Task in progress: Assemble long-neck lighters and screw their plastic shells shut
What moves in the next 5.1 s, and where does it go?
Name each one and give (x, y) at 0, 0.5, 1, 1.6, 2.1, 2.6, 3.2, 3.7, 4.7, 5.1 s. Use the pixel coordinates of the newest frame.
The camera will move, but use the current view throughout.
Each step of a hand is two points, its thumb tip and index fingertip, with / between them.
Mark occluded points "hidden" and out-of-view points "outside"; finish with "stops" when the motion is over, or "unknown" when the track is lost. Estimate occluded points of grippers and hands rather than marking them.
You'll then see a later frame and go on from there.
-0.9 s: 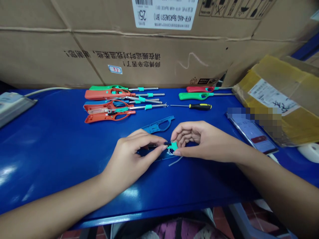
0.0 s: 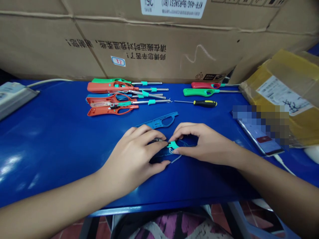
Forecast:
open blue lighter body with metal neck: (168, 150) (169, 148) (171, 147) (171, 148) (171, 148) (172, 148) (172, 147) (171, 146) stops
left hand: (167, 159)/(168, 147) (164, 153)/(167, 147) (164, 154)/(166, 146) (165, 154)/(166, 148) (166, 155)/(169, 142) (170, 154)/(171, 144) (171, 154)/(168, 146) (168, 150)/(168, 145) (157, 151)/(165, 141) (158, 151)/(165, 142)
right hand: (174, 150)/(170, 144) (173, 149)/(168, 140) (181, 146)/(182, 148) (179, 149)/(181, 152) (174, 147)/(177, 144) (176, 154)/(175, 144) (178, 152)/(176, 149) (176, 153)/(175, 147) (189, 142)/(194, 145) (187, 142)/(191, 142)

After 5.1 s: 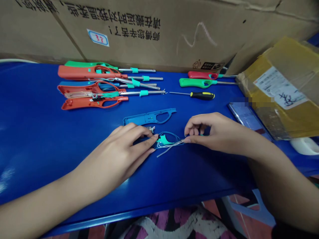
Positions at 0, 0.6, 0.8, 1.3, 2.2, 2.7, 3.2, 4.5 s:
left hand: (152, 151)/(160, 140) (153, 152)/(161, 140) (153, 151)/(162, 140) (154, 152)/(162, 139) (155, 153)/(166, 146) (155, 154)/(164, 148) (157, 155)/(164, 148) (159, 153)/(163, 149)
right hand: (184, 139)/(189, 139) (178, 140)/(184, 137) (179, 139)/(185, 137) (177, 146)/(179, 144) (174, 143)/(176, 144) (177, 144)/(176, 146) (172, 147)/(176, 145) (184, 141)/(180, 145)

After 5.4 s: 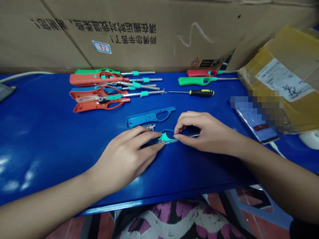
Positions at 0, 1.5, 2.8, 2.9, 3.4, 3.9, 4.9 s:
open blue lighter body with metal neck: (166, 139) (168, 139) (163, 142) stops
clear lighter fuel tank: (147, 129) (147, 129) (141, 132) (141, 132) (147, 132) (145, 136) (150, 139)
left hand: (158, 151)/(165, 146) (158, 150)/(168, 146) (146, 134)/(148, 129) (146, 133)/(149, 128) (147, 135)/(154, 128) (148, 143)/(157, 123) (150, 147)/(164, 130)
right hand: (178, 136)/(177, 138) (181, 137)/(181, 143) (170, 140)/(170, 137) (169, 143)/(170, 142) (169, 145)/(168, 146) (168, 142)/(169, 144) (170, 139)/(168, 142)

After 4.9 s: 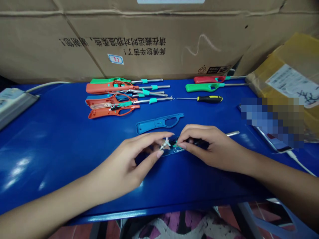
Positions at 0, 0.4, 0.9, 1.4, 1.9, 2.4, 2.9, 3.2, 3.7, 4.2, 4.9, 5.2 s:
clear lighter fuel tank: (162, 145) (167, 150) (167, 151) (167, 151) (168, 151) (167, 149) (167, 150) (167, 150) (165, 146) (166, 147) (164, 145) (166, 147)
left hand: (162, 154)/(176, 137) (157, 158)/(181, 142) (159, 157)/(181, 143) (158, 158)/(181, 144) (160, 159)/(182, 144) (162, 156)/(177, 141) (164, 157)/(178, 142) (163, 157)/(177, 142) (163, 153)/(173, 134) (164, 155)/(175, 137) (164, 151)/(173, 135) (166, 155)/(178, 137)

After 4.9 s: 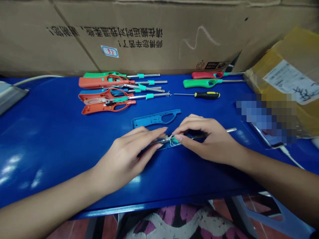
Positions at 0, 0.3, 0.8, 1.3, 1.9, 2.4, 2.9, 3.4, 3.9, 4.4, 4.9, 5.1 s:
clear lighter fuel tank: (159, 141) (161, 143) (160, 142) (160, 142) (160, 145) (158, 149) (158, 147) (157, 145) (154, 141) stops
left hand: (160, 147)/(169, 130) (162, 150)/(174, 132) (161, 149)/(171, 132) (161, 148)/(172, 132) (162, 156)/(166, 133) (165, 154)/(168, 137) (160, 146)/(166, 133) (159, 149)/(168, 144) (157, 150)/(172, 145) stops
right hand: (178, 137)/(175, 141) (175, 137)/(174, 142) (176, 138)/(175, 142) (177, 138)/(177, 143) (173, 146)/(170, 143) (170, 150)/(168, 147) (181, 134)/(172, 131) (183, 137)/(185, 140) (184, 138)/(186, 140) (187, 136)/(188, 140) stops

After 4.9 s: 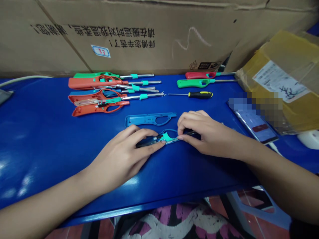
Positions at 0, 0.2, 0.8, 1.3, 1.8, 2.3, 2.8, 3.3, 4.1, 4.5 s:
left hand: (152, 150)/(167, 144) (152, 151)/(166, 144) (152, 151)/(164, 144) (141, 142)/(147, 139) (140, 146)/(141, 144) (147, 145)/(147, 143) (150, 150)/(160, 144) (150, 151)/(165, 144) (151, 151)/(165, 143) (133, 122)/(133, 110)
right hand: (180, 136)/(182, 138) (181, 136)/(182, 138) (183, 135)/(178, 136) (180, 133)/(178, 133) (177, 135)/(177, 134) (178, 137)/(176, 135) (174, 138)/(175, 136) (175, 140)/(175, 139) (179, 135)/(175, 136) (181, 121)/(175, 114)

